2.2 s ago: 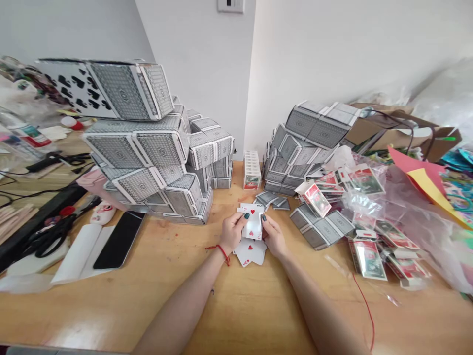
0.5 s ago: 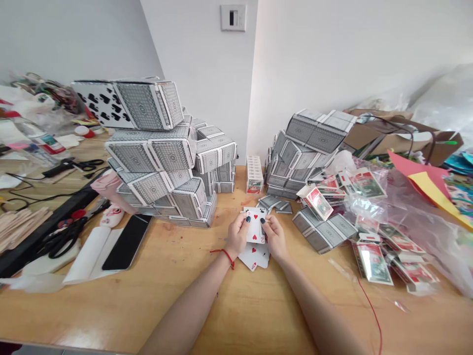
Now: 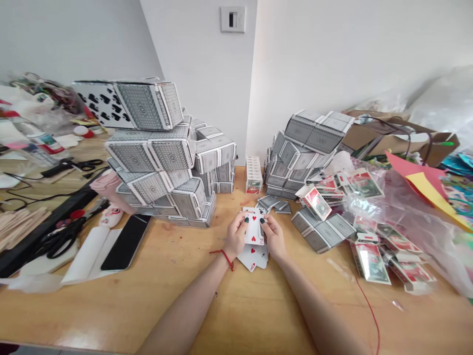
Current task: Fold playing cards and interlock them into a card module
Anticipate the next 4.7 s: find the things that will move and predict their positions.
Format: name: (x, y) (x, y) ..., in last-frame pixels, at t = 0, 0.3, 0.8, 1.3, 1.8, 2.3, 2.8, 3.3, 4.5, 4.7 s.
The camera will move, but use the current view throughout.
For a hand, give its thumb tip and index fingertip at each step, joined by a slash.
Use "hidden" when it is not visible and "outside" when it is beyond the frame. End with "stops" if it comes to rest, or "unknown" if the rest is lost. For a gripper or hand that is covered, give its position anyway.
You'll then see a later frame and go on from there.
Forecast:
folded hearts playing cards (card module): (254, 228) (254, 229) (255, 232) (256, 235) (253, 231) (251, 232) (251, 218) (252, 228) stops
left hand: (249, 222)/(253, 216) (248, 222)/(251, 218) (246, 223)/(251, 223) (250, 225)/(255, 225) (254, 222)/(256, 220) (250, 221)/(251, 229) (248, 219)/(248, 220) stops

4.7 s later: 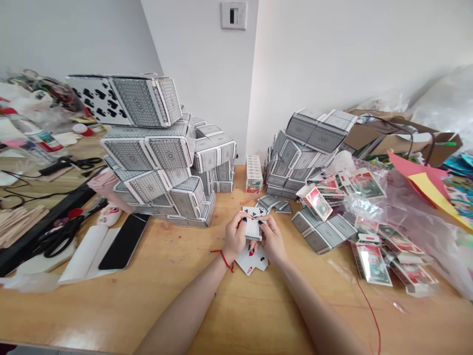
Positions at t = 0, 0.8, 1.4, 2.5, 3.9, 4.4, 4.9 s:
folded hearts playing cards (card module): (253, 228) (252, 230) (253, 231) (257, 218) (251, 224) (256, 219) (261, 218)
left hand: (246, 222)/(251, 221) (254, 225)/(253, 223) (246, 219)/(247, 231) (252, 225)/(251, 210) (246, 223)/(251, 212) (244, 219)/(248, 212) (257, 229)/(256, 225)
right hand: (259, 225)/(258, 222) (257, 224)/(255, 226) (255, 226)/(254, 229) (262, 226)/(259, 213) (255, 233)/(258, 229) (266, 220)/(262, 217) (269, 218)/(266, 213)

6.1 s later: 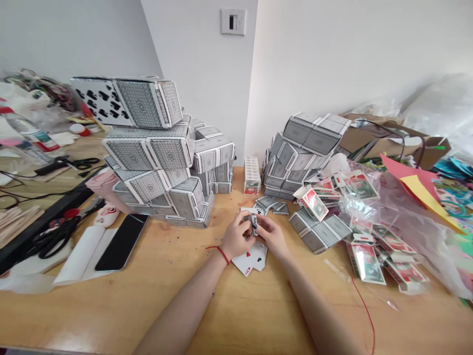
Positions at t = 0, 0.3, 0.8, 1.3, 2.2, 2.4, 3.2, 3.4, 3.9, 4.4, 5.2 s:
left hand: (251, 235)/(249, 237) (251, 236)/(250, 237) (252, 237)/(252, 238) (252, 237)/(253, 240) (252, 233)/(253, 234) (247, 220)/(251, 216) (252, 235)/(253, 216) (252, 235)/(252, 214) (251, 234)/(251, 215) (246, 230)/(249, 214) (246, 231)/(250, 215)
right hand: (256, 227)/(254, 216) (256, 227)/(254, 216) (256, 227)/(256, 218) (258, 227)/(257, 219) (261, 225)/(273, 212) (257, 229)/(271, 212) (260, 228)/(266, 208) (261, 230)/(266, 208) (260, 231)/(263, 209) (260, 225)/(255, 223) (259, 224)/(256, 228)

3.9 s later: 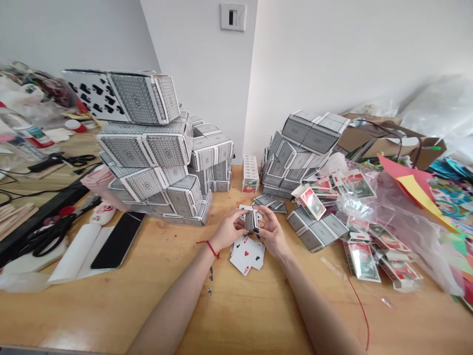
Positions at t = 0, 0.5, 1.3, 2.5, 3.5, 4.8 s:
folded hearts playing cards (card module): (251, 221) (249, 219) (250, 220) (251, 218) (249, 223) (267, 218)
left hand: (248, 233)/(249, 214) (244, 229)/(246, 212) (243, 230)/(248, 214) (243, 228)/(250, 212) (244, 218)/(241, 229) (245, 225)/(248, 220)
right hand: (258, 229)/(261, 207) (258, 223)/(253, 222) (257, 223)/(254, 227) (258, 222)/(257, 227) (251, 225)/(251, 226) (258, 222)/(263, 213)

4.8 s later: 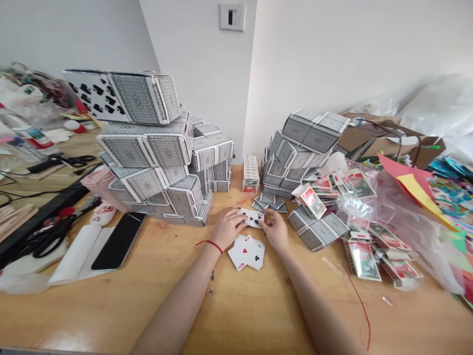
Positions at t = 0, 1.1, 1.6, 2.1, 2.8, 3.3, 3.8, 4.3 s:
folded hearts playing cards (card module): (268, 218) (268, 198) (272, 204) (259, 214) (263, 217) stops
flat black-suit playing card with grey back: (250, 217) (240, 208) (241, 210) (243, 213) stops
left hand: (246, 225)/(249, 220) (235, 214)/(234, 205) (235, 211)/(234, 204) (238, 214)/(238, 207) (235, 212)/(236, 207) stops
right hand: (259, 221)/(263, 212) (263, 201)/(274, 192) (272, 212)/(281, 200) (259, 223)/(264, 204) (258, 224)/(266, 208) (257, 225)/(267, 207) (257, 225)/(266, 208) (257, 226)/(265, 210)

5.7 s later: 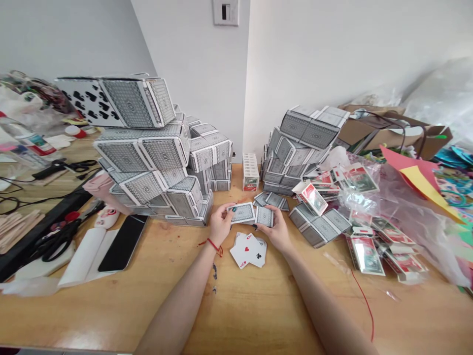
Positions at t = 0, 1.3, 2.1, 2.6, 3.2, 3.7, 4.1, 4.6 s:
folded hearts playing cards (card module): (265, 217) (260, 224) (261, 225) (262, 227) (260, 226) stops
flat black-suit playing card with grey back: (242, 212) (243, 222) (244, 223) stops
left hand: (234, 211)/(235, 206) (240, 216)/(243, 214) (241, 217)/(243, 214) (242, 218)/(244, 216) (243, 218)/(244, 215) (245, 219)/(246, 217) stops
right hand: (257, 225)/(266, 209) (253, 234)/(253, 213) (254, 237)/(253, 215) (255, 239)/(252, 217) (254, 237)/(255, 217) stops

